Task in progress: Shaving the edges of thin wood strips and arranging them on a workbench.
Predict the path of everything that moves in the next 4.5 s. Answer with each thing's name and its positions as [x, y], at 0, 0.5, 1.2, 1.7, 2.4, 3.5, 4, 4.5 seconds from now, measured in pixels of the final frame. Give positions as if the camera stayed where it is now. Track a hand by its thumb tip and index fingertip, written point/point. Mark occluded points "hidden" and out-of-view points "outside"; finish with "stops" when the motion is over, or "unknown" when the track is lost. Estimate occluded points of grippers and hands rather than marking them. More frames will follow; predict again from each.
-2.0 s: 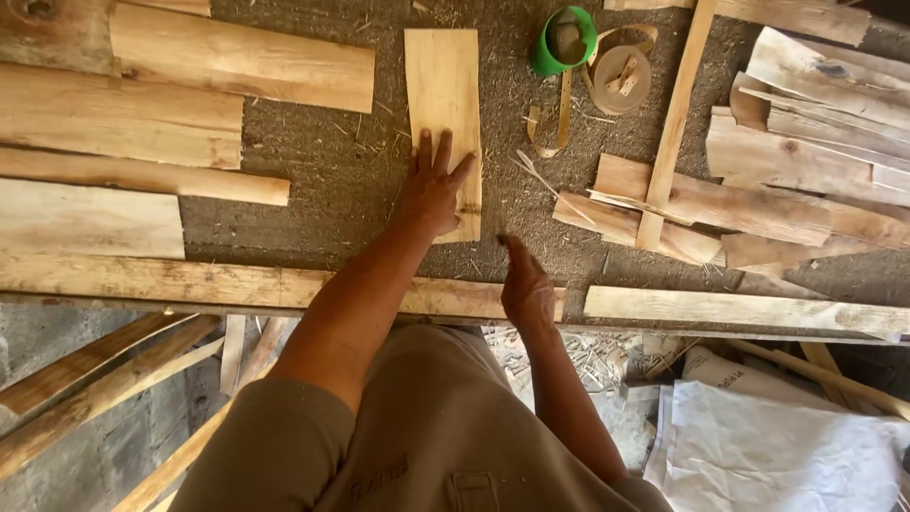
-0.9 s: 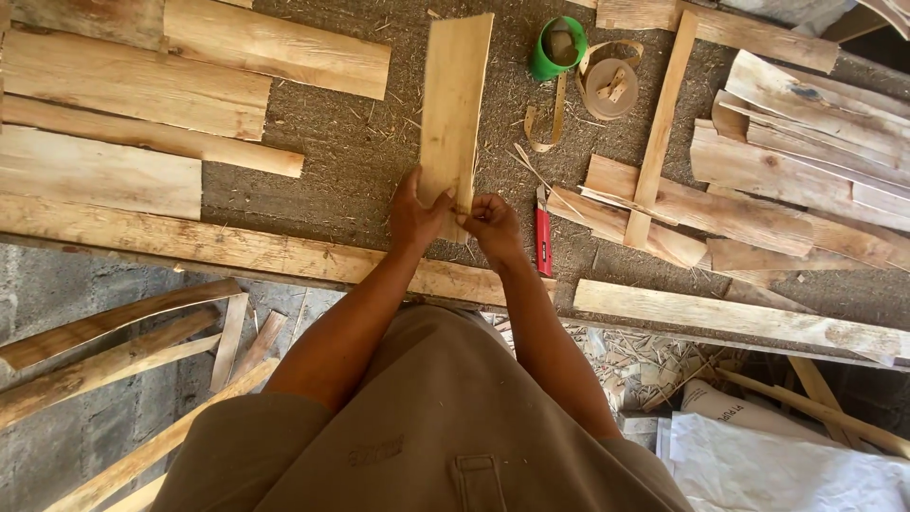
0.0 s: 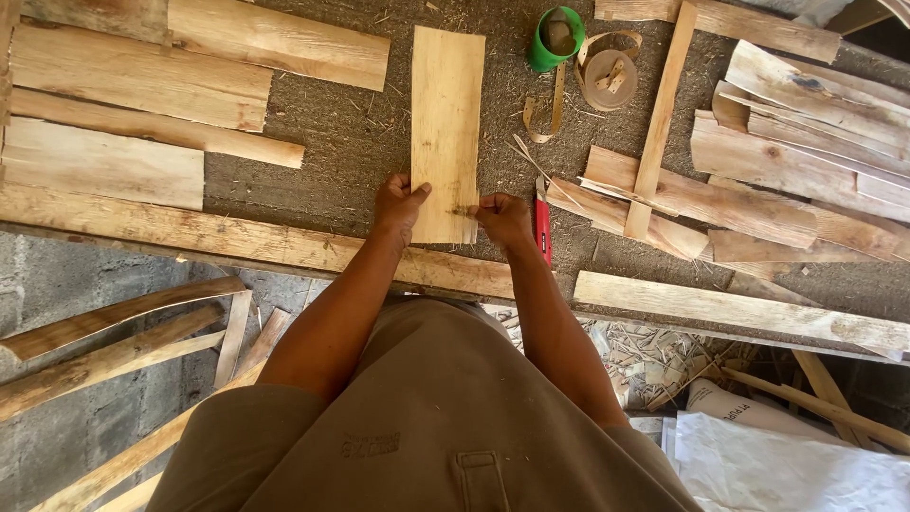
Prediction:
wide pale wood veneer sheet: [446, 134] [451, 141] [452, 138] [457, 138] [466, 139] [464, 140] [463, 138] [460, 130]
red utility knife: [542, 223] [542, 223] [542, 223] [556, 217] [500, 225] [498, 252] [497, 276] [550, 241]
left hand: [428, 185]/[421, 179] [429, 187]/[420, 178] [439, 216]/[473, 199] [448, 222]/[478, 201] [457, 223]/[493, 202] [460, 226]/[491, 202] [459, 226]/[490, 203] [463, 213]/[467, 173]
right hand: [471, 208]/[477, 207] [467, 208]/[476, 210] [476, 207]/[483, 207] [540, 231]/[571, 219] [508, 231]/[509, 216] [506, 259]/[503, 240] [502, 285]/[502, 263] [552, 242]/[562, 231]

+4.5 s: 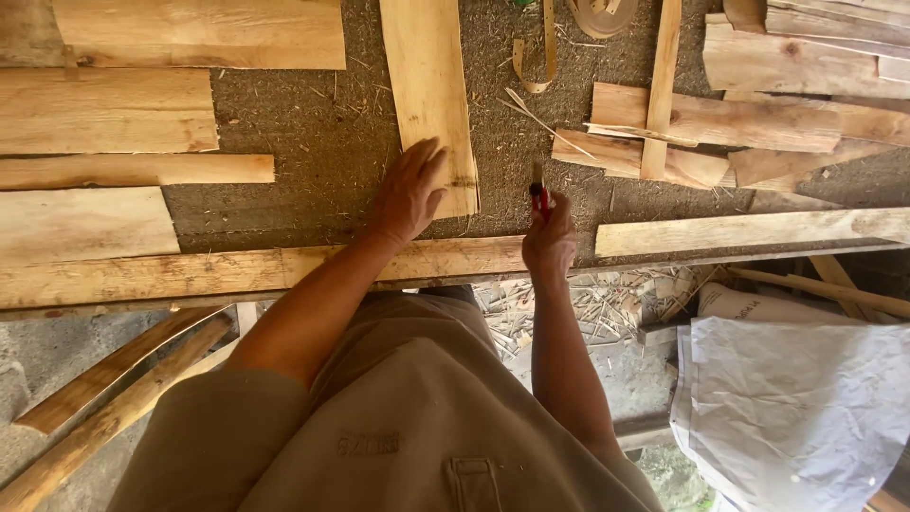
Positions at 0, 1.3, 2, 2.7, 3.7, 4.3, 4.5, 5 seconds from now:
wide pale wood veneer sheet: [429, 97] [414, 110] [453, 102] [439, 123] [419, 141] [420, 137] [422, 140] [415, 149]
red utility knife: [540, 203] [552, 186] stops
left hand: [445, 188]/[444, 145] [437, 193]/[423, 175] [425, 195]/[425, 191] [394, 197]/[393, 195] [356, 196]/[367, 187] [358, 198]/[368, 190] [362, 193]/[373, 189] [361, 208]/[364, 214]
right hand: [544, 206]/[552, 193] [458, 202]/[441, 178] [463, 182]/[467, 159] [439, 192]/[459, 184] [370, 90]/[394, 53] stops

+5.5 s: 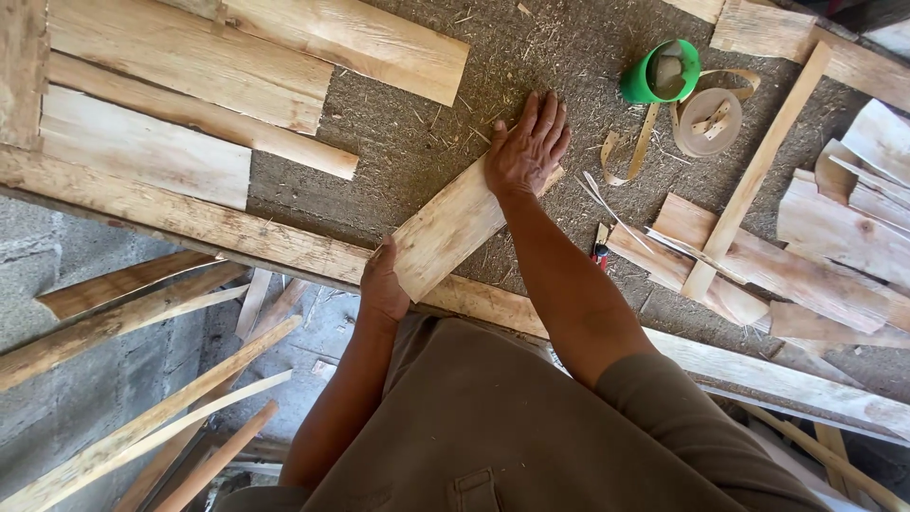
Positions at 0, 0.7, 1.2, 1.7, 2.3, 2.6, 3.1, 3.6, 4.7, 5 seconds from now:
wide pale wood veneer sheet: [468, 213] [460, 212] [473, 217] [471, 230] [446, 253] [449, 261] [463, 259] [472, 254] [452, 257] [435, 227]
left hand: [386, 238]/[407, 234] [373, 232]/[384, 243] [349, 253]/[390, 256] [379, 265]/[373, 249] [376, 278]/[369, 273] [382, 288]/[374, 284] [407, 305]/[403, 298] [419, 318]/[415, 306] [388, 295]/[380, 290] [359, 256]/[342, 245]
right hand: [501, 118]/[539, 93] [501, 121]/[508, 102] [450, 253]/[424, 238] [519, 212]/[514, 211] [498, 137]/[531, 109] [495, 144]/[524, 110] [495, 145]/[520, 109] [499, 142]/[522, 110] [518, 143]/[526, 115] [527, 148]/[524, 129]

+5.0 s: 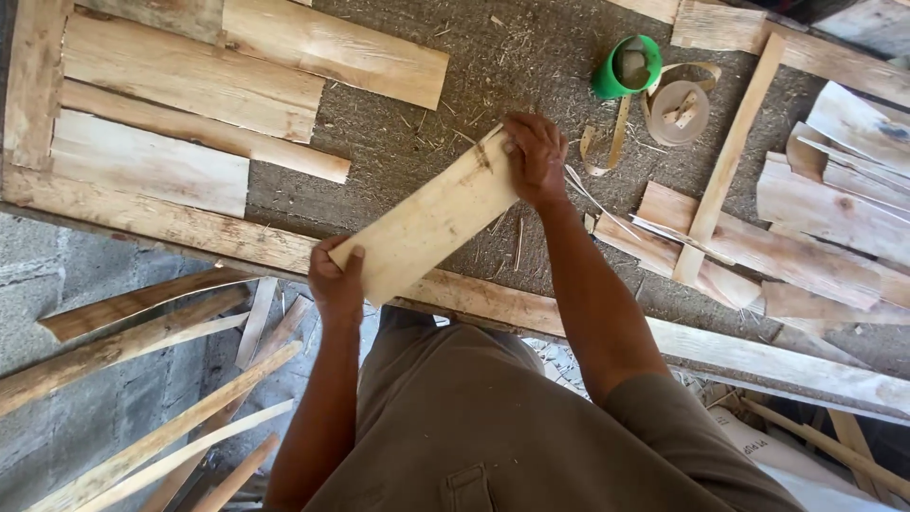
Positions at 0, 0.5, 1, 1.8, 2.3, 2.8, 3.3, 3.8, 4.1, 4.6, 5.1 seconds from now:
wide pale wood veneer sheet: [431, 218] [447, 219] [496, 144] stops
red utility knife: [592, 262] [592, 262] [592, 262] [588, 256] [571, 241] [548, 238] [546, 190] [561, 190] [608, 221] [584, 210] [548, 238]
thin wood shaving: [518, 242] [518, 242] [518, 242] [518, 242] [518, 242] [518, 242] [549, 196] [586, 231] [602, 247] stops
left hand: [359, 248]/[344, 239] [347, 194]/[342, 187] [412, 165]/[386, 147] [495, 234]/[510, 205] [492, 262]/[512, 201] [492, 253]/[510, 200] [490, 252]/[510, 209] [489, 252]/[511, 211] stops
right hand: [514, 139]/[510, 122] [547, 175]/[545, 168] [550, 234]/[547, 237] [577, 265]/[600, 255] [578, 251]/[582, 244] [536, 245]/[555, 249] [524, 203]/[552, 202] [541, 213]/[563, 202] [584, 236]/[607, 233] [567, 222]/[589, 220] [546, 243]/[558, 225]

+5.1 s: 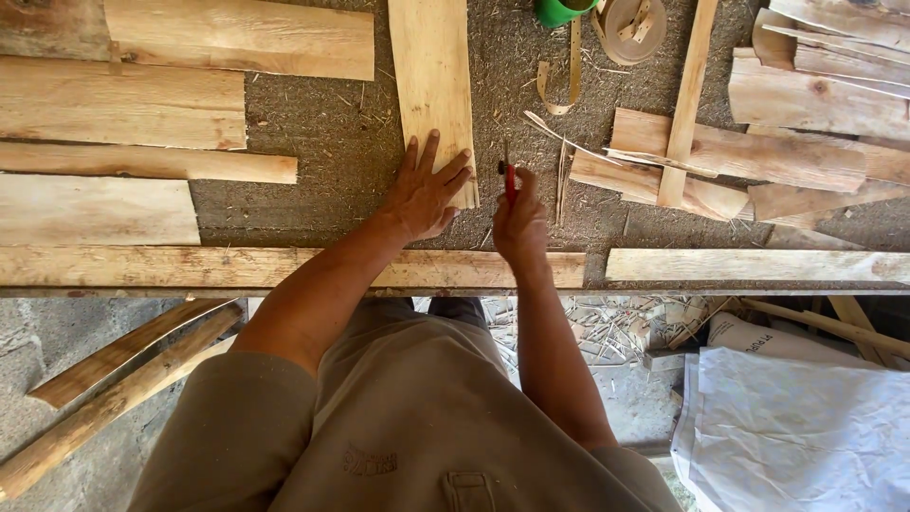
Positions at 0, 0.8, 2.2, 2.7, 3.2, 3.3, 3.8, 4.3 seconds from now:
wide pale wood veneer sheet: [432, 94] [432, 97] [436, 85] [442, 89] [440, 86] [436, 74] [434, 169] [439, 162]
red utility knife: [510, 185] [482, 191] [515, 248] [507, 157] [503, 164] [512, 168] [558, 199] [437, 161]
left hand: [454, 212]/[469, 167] [451, 213]/[469, 166] [460, 212]/[475, 167] [421, 152]/[402, 139] [427, 147]/[426, 145] [421, 142]/[421, 134] [410, 214]/[406, 205] [425, 189]/[413, 149]
right hand: [509, 191]/[518, 169] [488, 195]/[483, 178] [509, 254]/[516, 238] [497, 165]/[506, 170] [487, 173]/[487, 179] [494, 174]/[496, 182] [543, 200]/[543, 186] [445, 181]/[438, 148]

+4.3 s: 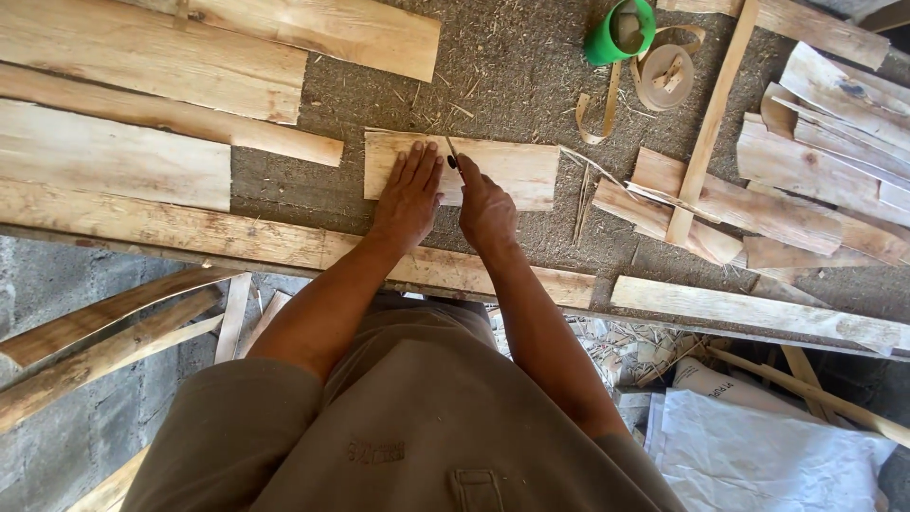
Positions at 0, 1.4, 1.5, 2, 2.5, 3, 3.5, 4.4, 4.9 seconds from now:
red utility knife: [461, 169] [466, 183] [471, 192] [485, 199] [464, 164] [461, 156] [479, 200] [461, 164] [463, 164]
left hand: [444, 195]/[438, 155] [447, 191]/[435, 142] stops
right hand: [466, 189]/[464, 157] [486, 212]/[467, 172] [492, 221]/[474, 181] [494, 207]/[487, 184] [473, 174]/[467, 150] [470, 168]/[460, 148] [490, 212]/[474, 195] [468, 174]/[463, 150] [482, 189]/[463, 159]

